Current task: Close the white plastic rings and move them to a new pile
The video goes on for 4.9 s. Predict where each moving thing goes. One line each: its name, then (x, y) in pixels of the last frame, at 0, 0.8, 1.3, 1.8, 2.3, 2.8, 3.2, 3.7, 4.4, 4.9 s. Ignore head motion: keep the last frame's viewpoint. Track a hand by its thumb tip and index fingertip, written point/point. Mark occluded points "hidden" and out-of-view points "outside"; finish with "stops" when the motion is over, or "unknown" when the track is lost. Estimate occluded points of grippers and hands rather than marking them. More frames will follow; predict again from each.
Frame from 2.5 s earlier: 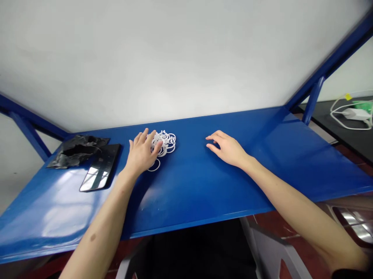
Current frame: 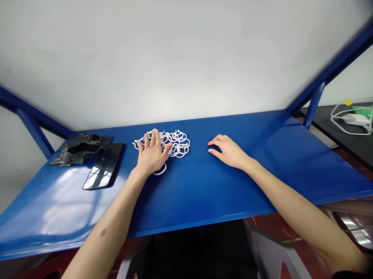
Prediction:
white plastic ring: hidden hidden hidden hidden hidden hidden (196, 161) (201, 160) (199, 165) (226, 140)
left hand: (170, 144)/(158, 131) (200, 173)/(202, 167) (199, 172)/(201, 168) (165, 150)/(170, 147) (167, 149)/(169, 146) (166, 146)/(168, 144) (188, 160)/(190, 158) (194, 160)/(195, 159) (196, 163)/(196, 167) (182, 153)/(183, 154)
right hand: (209, 150)/(206, 146) (217, 144)/(217, 138) (216, 145)/(217, 137) (216, 146)/(215, 139) (215, 146)/(215, 138) (216, 146)/(215, 139) (199, 159)/(194, 152) (202, 157)/(200, 158) (200, 165)/(195, 166) (224, 133)/(224, 129)

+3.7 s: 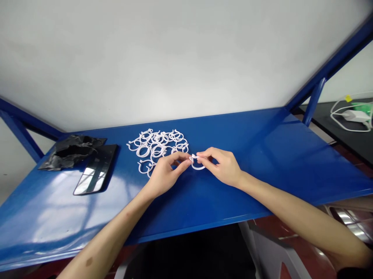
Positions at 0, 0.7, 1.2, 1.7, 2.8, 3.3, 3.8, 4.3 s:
white plastic ring: (198, 162) (196, 167) (224, 139) stops
white plastic ring: hidden hidden (175, 152) (197, 157) (195, 169) (225, 139) stops
white plastic ring: hidden hidden hidden hidden hidden hidden (181, 151) (191, 157)
left hand: (191, 161)/(192, 160) (193, 164)/(194, 168) (179, 154)/(180, 155) (196, 166)/(198, 165) (191, 164)/(193, 168) (179, 154)/(178, 155) (183, 156)/(184, 158) (194, 164)/(194, 165)
right hand: (199, 158)/(197, 159) (197, 167)/(192, 168) (223, 132)/(222, 128) (200, 154)/(195, 154) (193, 169)/(194, 171) (221, 134)/(223, 135) (198, 157)/(197, 151) (197, 157)/(197, 160)

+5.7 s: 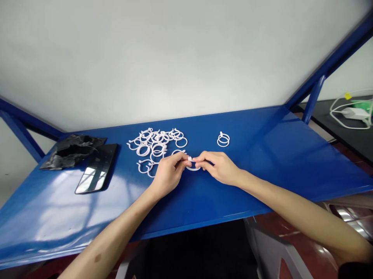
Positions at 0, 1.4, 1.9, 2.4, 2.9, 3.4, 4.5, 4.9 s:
white plastic ring: (194, 164) (216, 138) stops
white plastic ring: (178, 155) (186, 157) (194, 157) (193, 160) (192, 162) (222, 134) stops
white plastic ring: hidden hidden hidden hidden hidden hidden (176, 162) (187, 166)
left hand: (187, 159)/(190, 164) (189, 159)/(193, 155) (188, 154)/(190, 152) (187, 157)/(190, 158) (185, 158)/(189, 160) (166, 153)/(165, 151) (180, 155)/(181, 153) (191, 161)/(191, 160)
right hand: (197, 162)/(194, 164) (198, 158)/(192, 148) (198, 156)/(193, 152) (196, 160)/(191, 160) (193, 163)/(188, 163) (221, 130)/(219, 130) (195, 159)/(190, 151) (195, 159)/(190, 155)

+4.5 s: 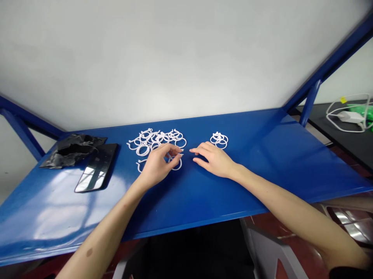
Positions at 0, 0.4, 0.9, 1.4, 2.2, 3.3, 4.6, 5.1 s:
white plastic ring: (175, 162) (186, 166) (192, 154) (187, 152) (192, 165) (219, 137) (219, 137) hidden
white plastic ring: hidden hidden hidden hidden (166, 157) (185, 164) (191, 163) (219, 132)
left hand: (179, 155)/(180, 153) (190, 162)/(190, 161) (183, 155)/(184, 153) (188, 154)/(185, 154) (187, 161)/(190, 166) (186, 157)/(182, 159) (188, 160)/(195, 160) (155, 146)/(161, 140)
right hand: (194, 159)/(189, 152) (193, 159)/(190, 156) (197, 153)/(195, 153) (197, 155)/(194, 149) (195, 165)/(190, 165) (189, 174)/(190, 162) (193, 165)/(189, 165) (223, 127)/(220, 128)

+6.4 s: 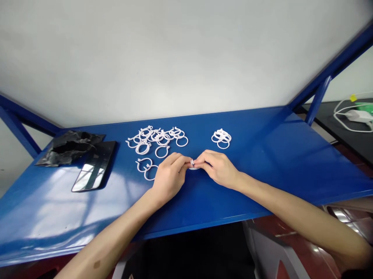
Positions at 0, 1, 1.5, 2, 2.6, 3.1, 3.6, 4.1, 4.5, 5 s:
white plastic ring: (194, 164) (221, 131) (221, 134) stops
white plastic ring: (161, 152) (161, 152) (165, 151) (188, 161) (191, 165) (200, 164) (193, 158) (194, 161) stops
left hand: (188, 160)/(192, 164) (171, 149)/(164, 142) (168, 151)/(170, 146) (189, 160)/(190, 154) (191, 156)/(191, 158) (195, 160)/(197, 156) (190, 151)/(188, 156) (191, 157)/(191, 160) stops
right hand: (196, 162)/(195, 166) (221, 128)/(217, 127) (219, 130)/(216, 130) (202, 153)/(199, 147) (191, 167)/(195, 162) (196, 157)/(195, 158) (197, 159)/(191, 158) (197, 159)/(192, 159) (199, 165)/(192, 166) (197, 163)/(191, 164)

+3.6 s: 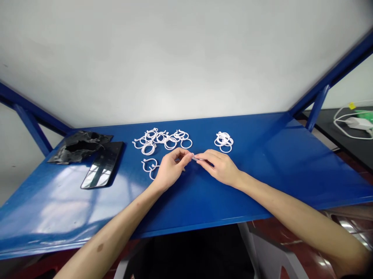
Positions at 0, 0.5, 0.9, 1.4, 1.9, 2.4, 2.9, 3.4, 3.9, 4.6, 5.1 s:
white plastic ring: (197, 159) (198, 163) (198, 166) (199, 164) (225, 139) (221, 141) (221, 141) (221, 141) (221, 141) hidden hidden
white plastic ring: (156, 173) (156, 173) (156, 173) (156, 173) (156, 173) (176, 161) (187, 163) (194, 159) (195, 163) (221, 138) (222, 139)
white plastic ring: (150, 164) (150, 164) (150, 164) (150, 164) (150, 164) (150, 164) (150, 164) (150, 164) (150, 164) (173, 160) (191, 156)
left hand: (193, 153)/(191, 158) (194, 158)/(194, 162) (193, 163)/(195, 167) (193, 160)/(194, 164) (159, 165)/(165, 161) (175, 155)/(177, 155) (194, 161)/(191, 155) (194, 158)/(191, 155) (188, 159)/(192, 164) (163, 159)/(156, 154) (192, 165)/(191, 170)
right hand: (200, 161)/(194, 160) (200, 161)/(195, 161) (202, 166)/(195, 168) (200, 164)/(194, 166) (221, 136)/(220, 135) (217, 144)/(213, 132) (196, 167)/(193, 162) (198, 162)/(192, 156) (198, 163)/(192, 163) (220, 136)/(218, 136) (201, 154)/(199, 152)

